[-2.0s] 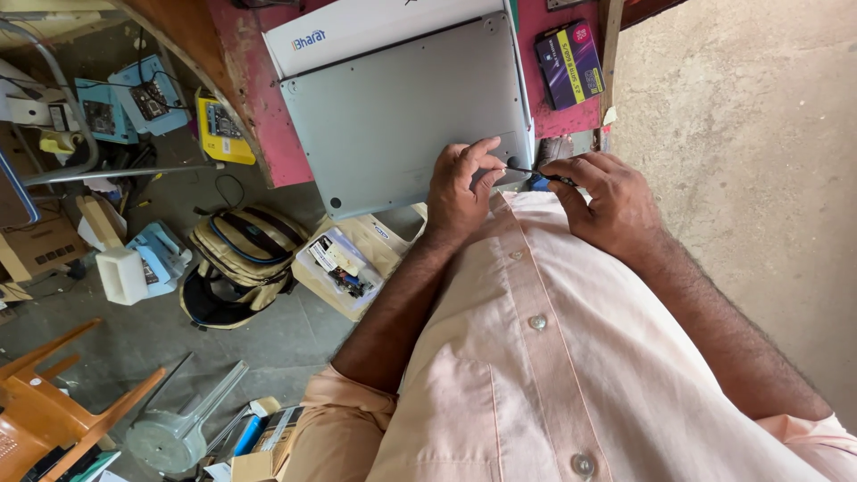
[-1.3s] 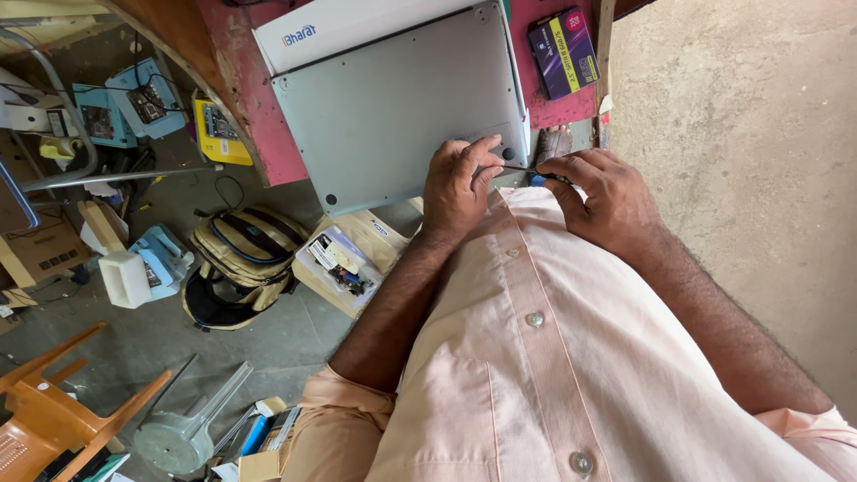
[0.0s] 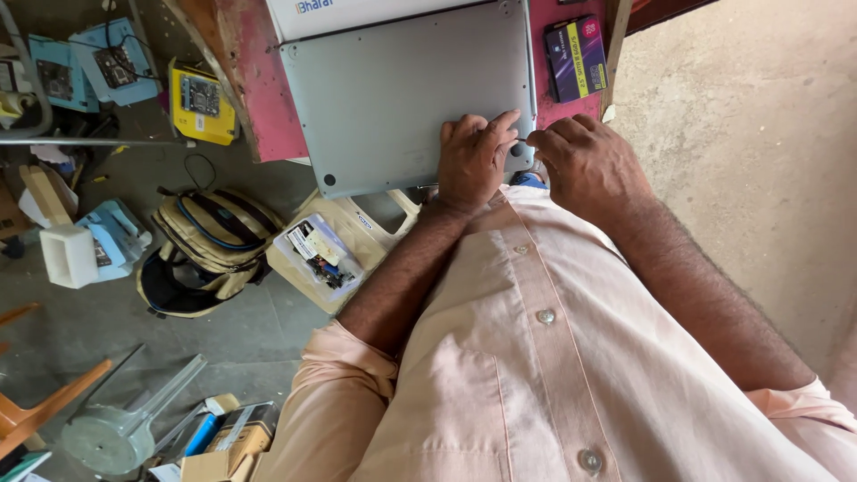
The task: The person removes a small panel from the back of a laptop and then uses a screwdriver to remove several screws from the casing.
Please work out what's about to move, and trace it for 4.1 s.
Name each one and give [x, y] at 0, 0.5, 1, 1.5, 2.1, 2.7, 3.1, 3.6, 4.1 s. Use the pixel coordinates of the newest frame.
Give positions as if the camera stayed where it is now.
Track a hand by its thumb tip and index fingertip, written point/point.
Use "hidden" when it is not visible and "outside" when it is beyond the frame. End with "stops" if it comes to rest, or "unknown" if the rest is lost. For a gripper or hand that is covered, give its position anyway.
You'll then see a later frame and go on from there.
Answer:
left hand: [513, 137]/[516, 111] [517, 140]/[513, 110] [517, 146]/[510, 106] [516, 151]/[508, 111] [517, 152]/[510, 141] stops

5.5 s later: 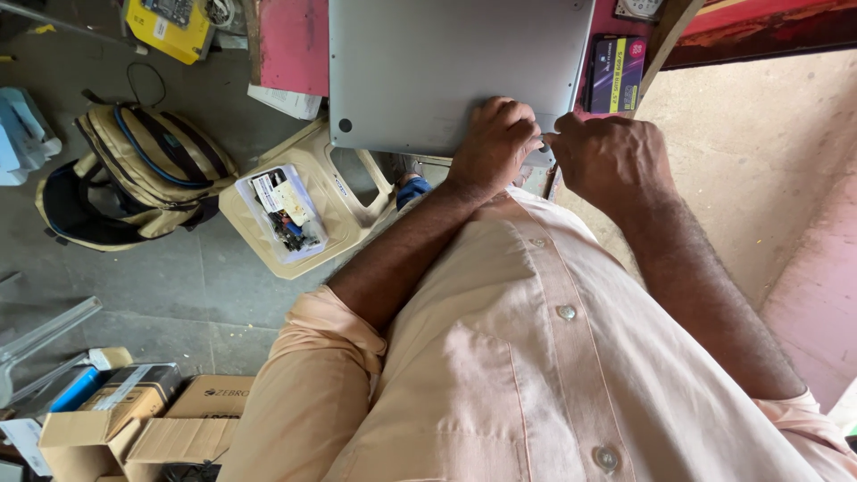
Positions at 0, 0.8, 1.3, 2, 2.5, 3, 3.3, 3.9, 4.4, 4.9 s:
small screwdriver with black and green handle: [546, 138] [561, 135] [564, 132] [563, 137] [572, 139] [560, 139] [562, 138] [563, 136] [589, 135] [654, 183]
left hand: [540, 147]/[534, 135] [481, 183]/[475, 173] [394, 210]/[383, 207] [379, 252]/[372, 249] [379, 251]/[369, 248] [381, 249]/[373, 245] [380, 248]/[372, 245] [381, 247]/[371, 244] [368, 237]/[358, 234] [297, 134]/[292, 129]
right hand: [555, 142]/[573, 140] [577, 133]/[576, 104] [583, 119]/[580, 88] [578, 121]/[582, 91] [591, 121]/[588, 98] [577, 129]/[579, 96] [573, 127]/[568, 91] [576, 125]/[578, 92] [610, 126]/[602, 104] [675, 174]/[668, 168]

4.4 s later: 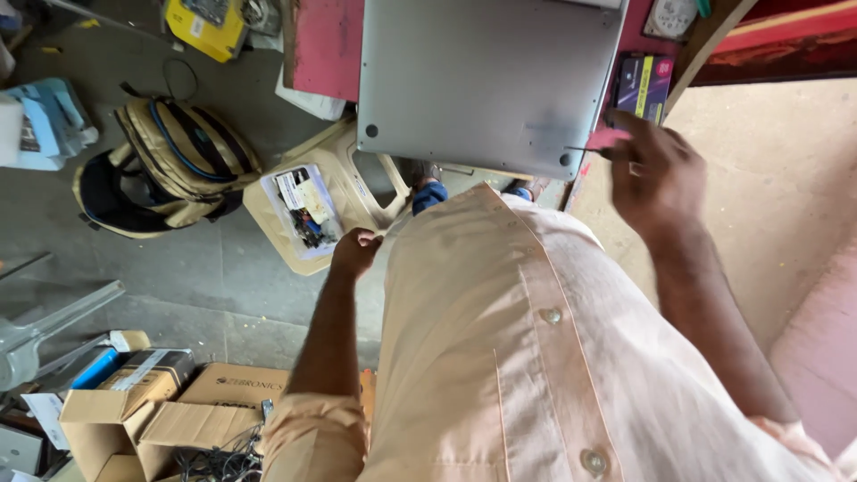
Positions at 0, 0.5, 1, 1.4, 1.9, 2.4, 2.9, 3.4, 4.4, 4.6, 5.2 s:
small screwdriver with black and green handle: [604, 153] [666, 204] [634, 212] [627, 221] [621, 226] [625, 214] [628, 176] [627, 175] [599, 144] [580, 139] [570, 135]
left hand: [381, 240]/[372, 237] [323, 137]/[318, 132] [320, 35]/[315, 31] [335, 7]/outside outside outside [520, 131]/[517, 131] [530, 132]/[526, 131] [528, 139]/[526, 126] [528, 145]/[528, 121] [529, 147]/[530, 123]
right hand: [625, 145]/[618, 124] [688, 196]/[681, 190] [653, 209]/[648, 203] [644, 215]/[641, 213] [636, 220]/[633, 219] [644, 209]/[642, 198] [646, 170]/[642, 158] [643, 167]/[639, 158] [600, 150]/[609, 146] [579, 146]/[586, 138] [572, 147]/[579, 138]

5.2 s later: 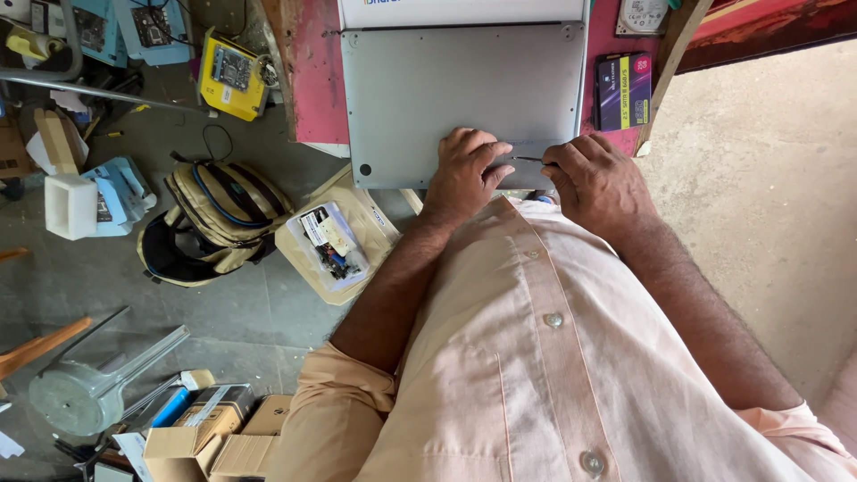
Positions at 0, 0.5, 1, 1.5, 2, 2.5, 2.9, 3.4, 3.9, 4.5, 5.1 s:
small screwdriver with black and green handle: [542, 161] [540, 159] [538, 161] [534, 161] [523, 157] [504, 164] [514, 158] [523, 156] [522, 158] [533, 158] [534, 159]
left hand: [512, 171]/[507, 149] [512, 170]/[508, 148] [510, 169]/[506, 148] [510, 168]/[507, 147] [511, 168]/[508, 145] [504, 170]/[503, 149] [389, 200]/[388, 194] [400, 302]/[394, 303] [393, 265]/[386, 264] [396, 273]/[389, 273] [384, 249]/[378, 247]
right hand: [546, 172]/[552, 163] [545, 173]/[549, 160] [543, 174]/[548, 163] [540, 176]/[544, 162] [524, 173]/[549, 164] [522, 162]/[498, 135] [516, 145]/[517, 126] [522, 148]/[528, 121] [529, 141]/[517, 119] [537, 142]/[529, 121] [543, 139]/[531, 113]

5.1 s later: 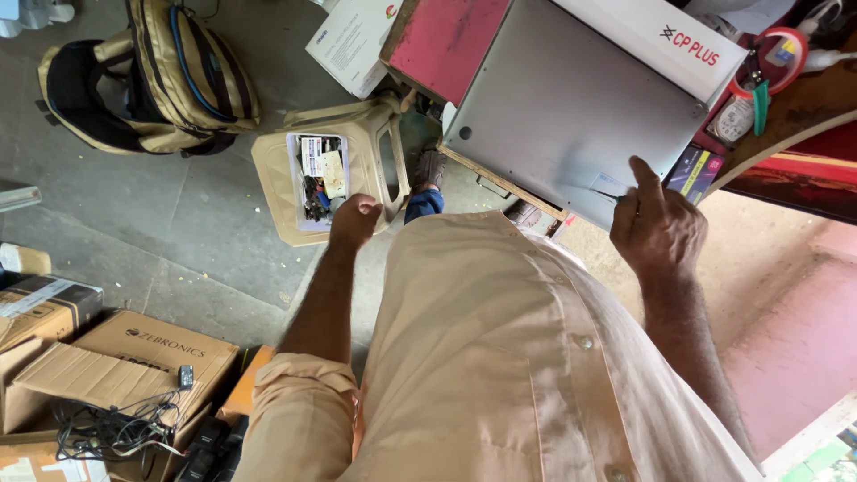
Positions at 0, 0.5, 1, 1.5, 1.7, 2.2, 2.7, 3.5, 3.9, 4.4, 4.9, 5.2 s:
small screwdriver with black and green handle: [617, 199] [618, 195] [606, 200] [637, 218] [681, 265] [683, 320] [668, 321] [666, 325] [697, 320] [704, 251] [648, 265] [646, 262]
left hand: [379, 207]/[371, 202] [372, 229]/[360, 224] [384, 198]/[380, 195] [464, 7]/outside outside outside outside outside outside [620, 229]/[620, 227] [593, 238]/[593, 237] [590, 231]/[589, 230]
right hand: [638, 187]/[638, 159] [632, 187]/[640, 154] [619, 189]/[617, 176] [650, 205]/[658, 192] [708, 258]/[709, 247] [702, 318]/[703, 314] [687, 318]/[686, 315] [682, 323]/[686, 319] [696, 309]/[701, 325] [679, 242]/[689, 230] [619, 252]/[620, 242] [616, 247]/[621, 239]

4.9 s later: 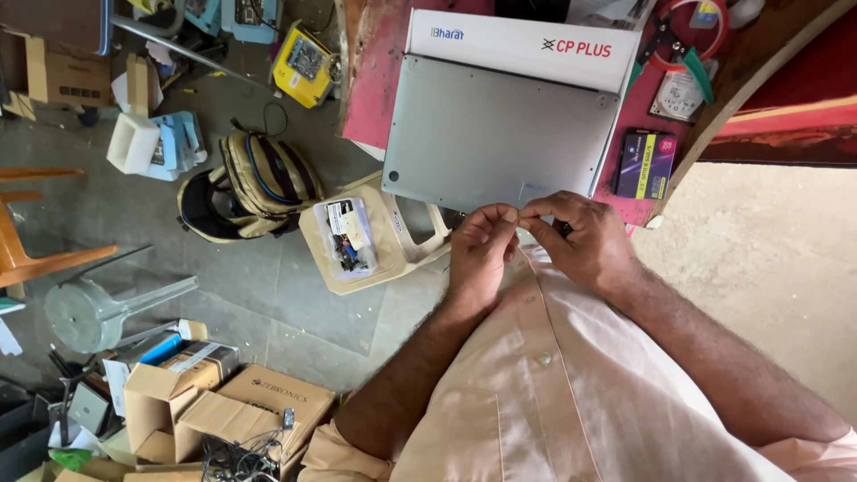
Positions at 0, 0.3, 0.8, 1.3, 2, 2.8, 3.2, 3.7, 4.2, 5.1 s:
small screwdriver with black and green handle: [561, 228] [554, 225] [560, 191] [636, 146] [659, 109] [663, 133] [656, 140] [651, 140] hidden hidden
gray laptop: [499, 138] [499, 138] [499, 138] [499, 138] [514, 154] [509, 152] stops
left hand: [511, 216]/[515, 216] [506, 210]/[512, 211] [512, 190]/[517, 175] [423, 152]/[404, 138] [413, 172]/[412, 172] [412, 169]/[395, 160] [488, 182]/[433, 119] [497, 184]/[437, 109] stops
right hand: [528, 222]/[529, 212] [521, 218]/[524, 209] [526, 180]/[529, 174] [620, 134]/[617, 130] [649, 99]/[649, 94] [653, 126]/[651, 120] [650, 123]/[644, 127] [645, 119]/[641, 125] [648, 117]/[642, 123] [637, 116]/[630, 121]

